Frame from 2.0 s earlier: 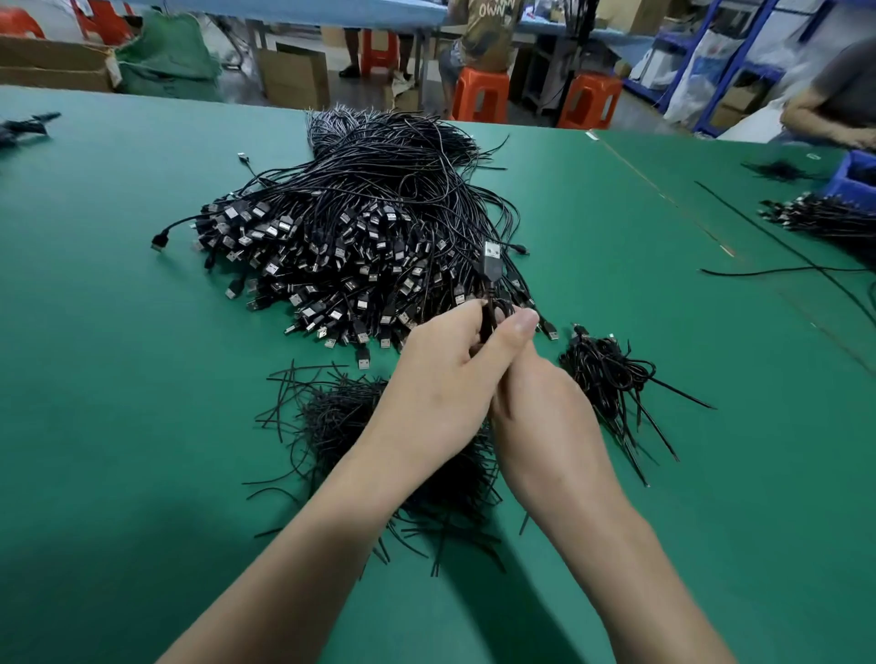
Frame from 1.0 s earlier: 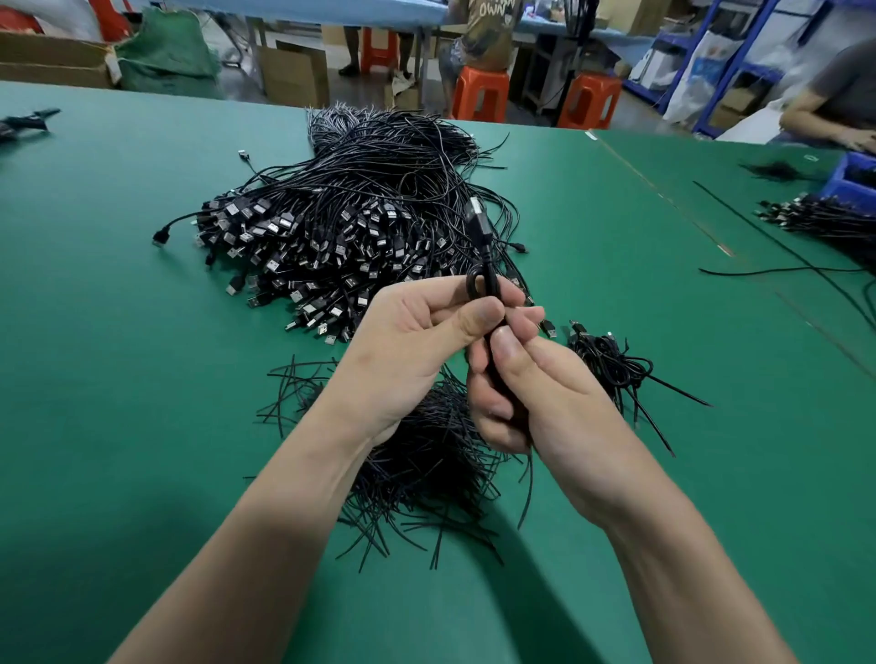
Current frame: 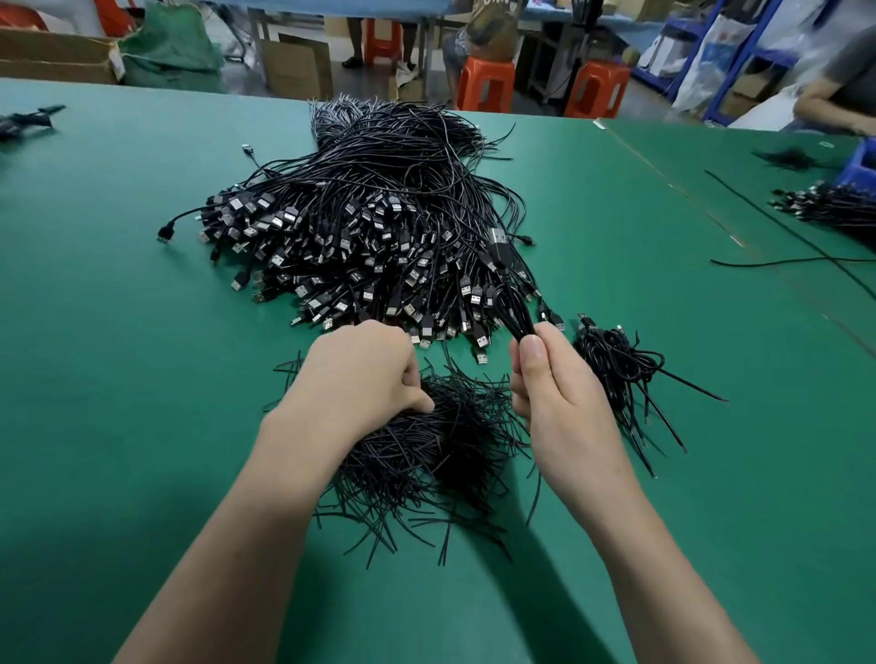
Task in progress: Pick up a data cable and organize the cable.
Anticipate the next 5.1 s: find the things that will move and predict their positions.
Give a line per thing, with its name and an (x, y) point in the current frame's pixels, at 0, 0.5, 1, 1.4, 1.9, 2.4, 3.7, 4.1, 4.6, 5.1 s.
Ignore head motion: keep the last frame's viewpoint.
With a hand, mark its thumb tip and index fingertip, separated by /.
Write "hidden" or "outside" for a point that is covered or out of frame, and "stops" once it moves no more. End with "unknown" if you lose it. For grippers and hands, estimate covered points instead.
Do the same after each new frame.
black USB cable: (524, 334) (523, 344) (518, 343) (521, 326) (536, 320) (525, 323) (522, 344) (547, 313) (530, 317) (524, 320)
black twist tie: hidden hidden (448, 350) (496, 338) (514, 330) (540, 322) (528, 339) (554, 318) (538, 321) (541, 317)
left hand: (441, 397)/(411, 393) (429, 383)/(422, 390) (440, 340)/(446, 346) (498, 322)/(510, 335) (516, 340)/(530, 315) (522, 321)/(522, 348) (532, 332)/(521, 378) (520, 324)/(536, 299) (526, 335)/(530, 268) (517, 311)/(533, 310)
right hand: (525, 332)/(520, 378) (524, 343)/(523, 390) (516, 344)/(516, 390) (521, 330)/(523, 370) (537, 326)/(517, 369) (521, 326)/(504, 374) (538, 326)/(550, 344) (559, 311)/(572, 330) (542, 316)/(561, 339) (547, 301)/(565, 330)

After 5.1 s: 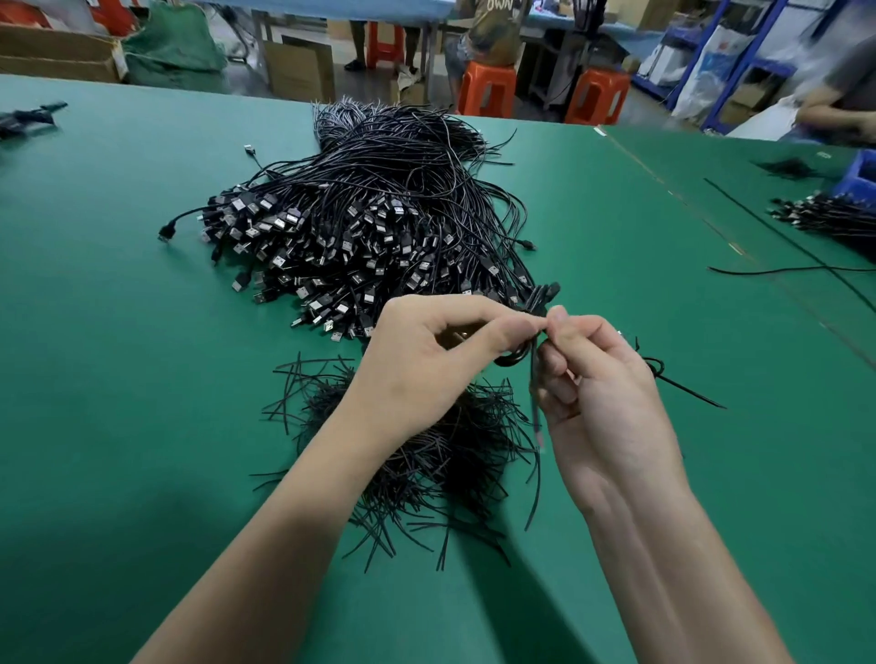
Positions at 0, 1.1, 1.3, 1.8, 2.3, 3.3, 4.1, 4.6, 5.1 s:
black USB cable: (527, 326) (532, 338) (549, 343) (546, 357) (595, 344) hidden hidden hidden hidden
black twist tie: (543, 323) (543, 342) (552, 349) hidden hidden hidden hidden hidden hidden
black USB cable: hidden hidden hidden hidden hidden (390, 295) (439, 312) (550, 328) (587, 291)
left hand: (520, 316)/(536, 316) (539, 350)/(543, 297) (525, 344)/(544, 322) (499, 347)/(547, 331) (400, 309)/(403, 305) (400, 313)/(393, 326) (415, 313)/(439, 273) (519, 329)/(533, 356) (537, 368)/(505, 405)
right hand: (550, 307)/(567, 337) (546, 326)/(566, 343) (543, 346)/(563, 357) (554, 335)/(543, 342) (599, 341)/(597, 338) (497, 299)/(461, 330) (446, 313)/(420, 331) (552, 322)/(553, 381) (566, 272)/(520, 265)

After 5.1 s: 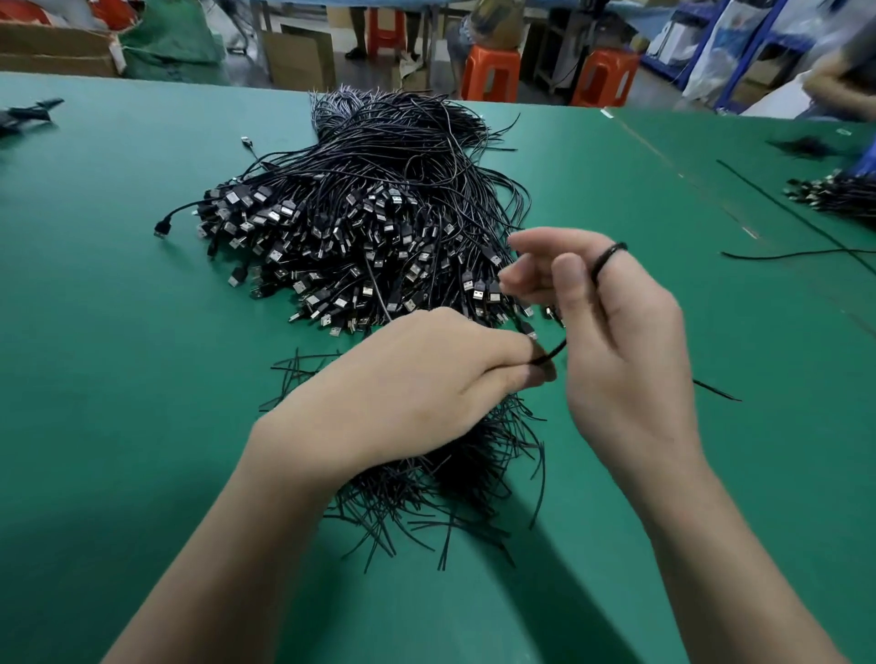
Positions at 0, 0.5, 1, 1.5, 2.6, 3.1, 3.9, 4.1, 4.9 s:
black USB cable: (591, 281) (521, 289) (504, 381) (602, 280) (507, 395) (523, 385) (543, 325) (564, 315) (533, 310)
left hand: (539, 363)/(504, 403) (491, 290)/(494, 325) (488, 300)/(466, 321) (538, 350)/(539, 373) (493, 344)/(497, 347) (497, 337)/(501, 334) (540, 323)/(535, 314) (556, 340)/(553, 339) (550, 302)/(504, 363)
right hand: (569, 261)/(519, 255) (528, 296)/(509, 340) (492, 330)/(462, 408) (588, 256)/(540, 275) (485, 365)/(446, 394) (509, 346)/(492, 359) (589, 295)/(469, 332) (577, 283)/(500, 301) (538, 320)/(532, 354)

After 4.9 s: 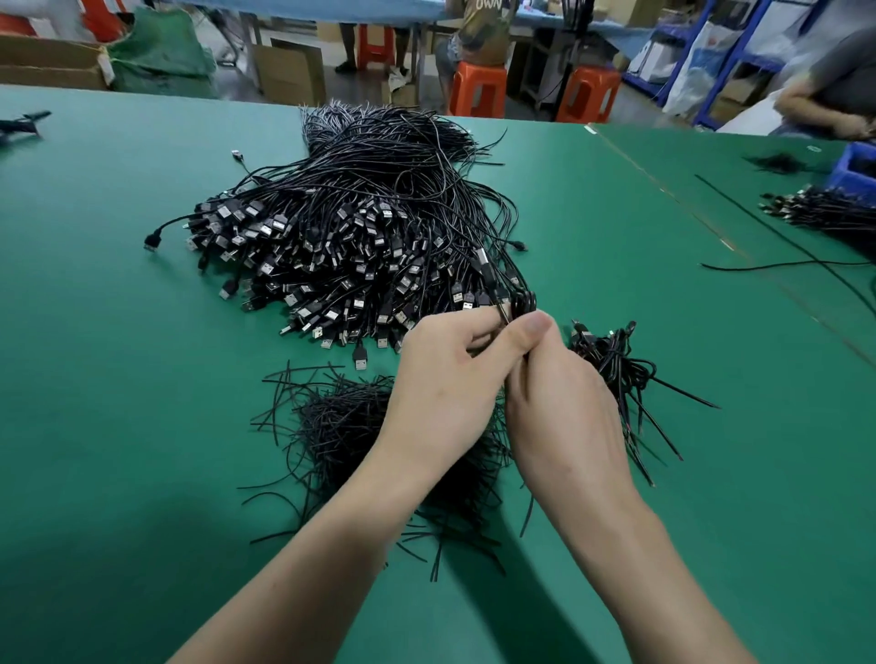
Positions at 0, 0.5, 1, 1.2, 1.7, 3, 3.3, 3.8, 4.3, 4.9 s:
black USB cable: (520, 322) (509, 340) (528, 338) (514, 353) (500, 345) (520, 341) (518, 345) (541, 341) (514, 353) (522, 356)
black twist tie: hidden hidden hidden hidden hidden (477, 343) (498, 347) (516, 355) (532, 354) (541, 351)
left hand: (537, 314)/(494, 374) (517, 305)/(512, 337) (528, 315)/(514, 374) (512, 321)/(508, 386) (509, 316)/(505, 358) (469, 335)/(473, 344) (491, 336)/(500, 363) (503, 362)/(532, 331) (516, 358)/(532, 354) (513, 353)/(520, 376)
right hand: (526, 331)/(521, 364) (505, 334)/(497, 373) (517, 338)/(519, 385) (504, 352)/(506, 398) (504, 345)/(498, 385) (514, 346)/(506, 382) (513, 349)/(517, 392) (540, 344)/(522, 385) (521, 357)/(499, 398) (521, 366)/(519, 405)

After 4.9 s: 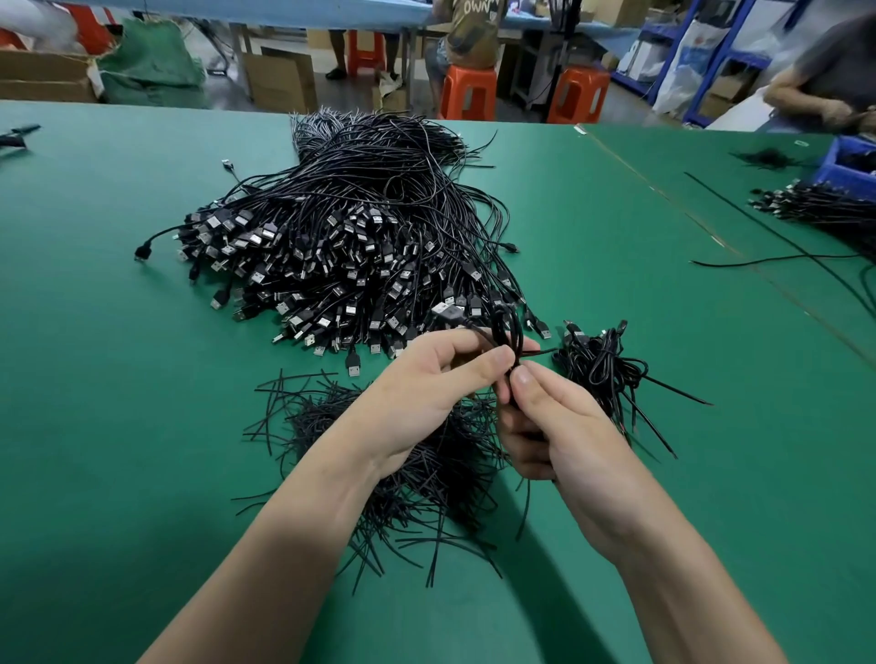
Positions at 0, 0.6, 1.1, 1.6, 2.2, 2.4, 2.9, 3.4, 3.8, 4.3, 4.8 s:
black USB cable: (512, 359) (532, 347) (514, 349) (524, 360) (528, 372) (529, 369) (556, 362) (530, 358) (546, 353) (528, 359) (510, 363)
black twist tie: (531, 353) (549, 343) (536, 343) (546, 361) (535, 379) (543, 373) (565, 358) (537, 354) hidden hidden hidden
left hand: (502, 357)/(511, 378) (534, 342)/(525, 386) (516, 332)/(520, 365) (527, 355)/(518, 368) (525, 374)/(511, 368) (531, 366)/(520, 380) (527, 397)/(519, 330) (530, 344)/(517, 385) (485, 332)/(540, 341) (526, 356)/(523, 352) (522, 339)/(512, 346)
right hand: (510, 369)/(509, 408) (527, 357)/(530, 403) (521, 361)/(498, 384) (544, 352)/(542, 392) (533, 359)/(553, 410) (551, 355)/(569, 408) (586, 338)/(602, 400) (552, 339)/(568, 397) (565, 328)/(580, 388) (549, 335)/(565, 394) (536, 332)/(550, 387)

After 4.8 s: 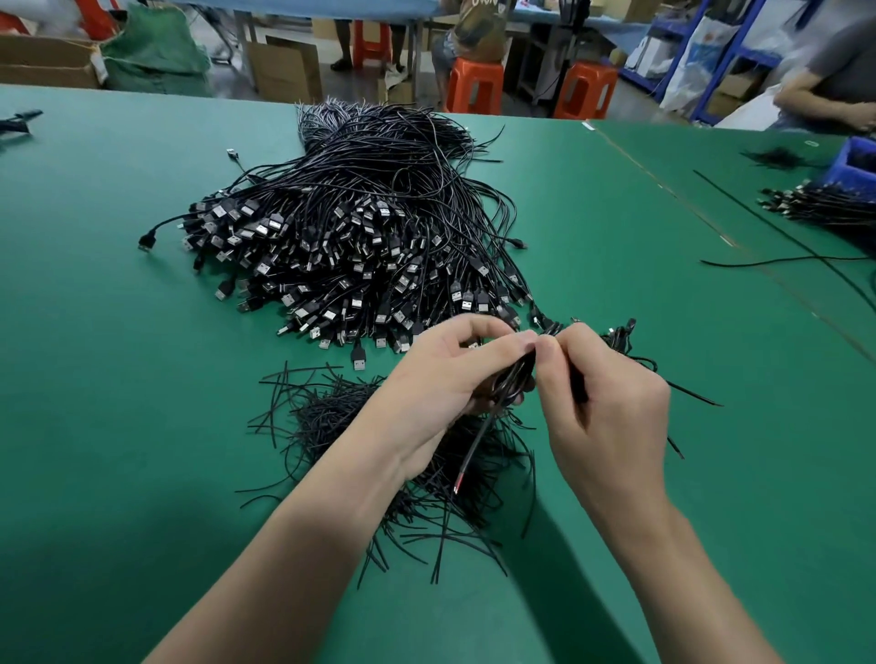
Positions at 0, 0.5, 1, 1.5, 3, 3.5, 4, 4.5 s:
black USB cable: (521, 360) (533, 359) (529, 364) (514, 360) (590, 345) hidden hidden hidden
black USB cable: hidden hidden hidden hidden hidden (414, 230) (478, 279) (496, 273)
left hand: (534, 335)/(522, 342) (538, 376)/(541, 357) (526, 349)/(518, 392) (511, 343)/(512, 391) (412, 235)/(377, 248) (412, 244)/(389, 258) (533, 391)/(505, 410) (516, 414)/(484, 435)
right hand: (550, 329)/(562, 385) (560, 337)/(573, 393) (548, 345)/(561, 395) (532, 366)/(530, 377) (565, 341)/(574, 337) (516, 336)/(520, 343) (564, 303)/(498, 334) (534, 295)/(518, 320)

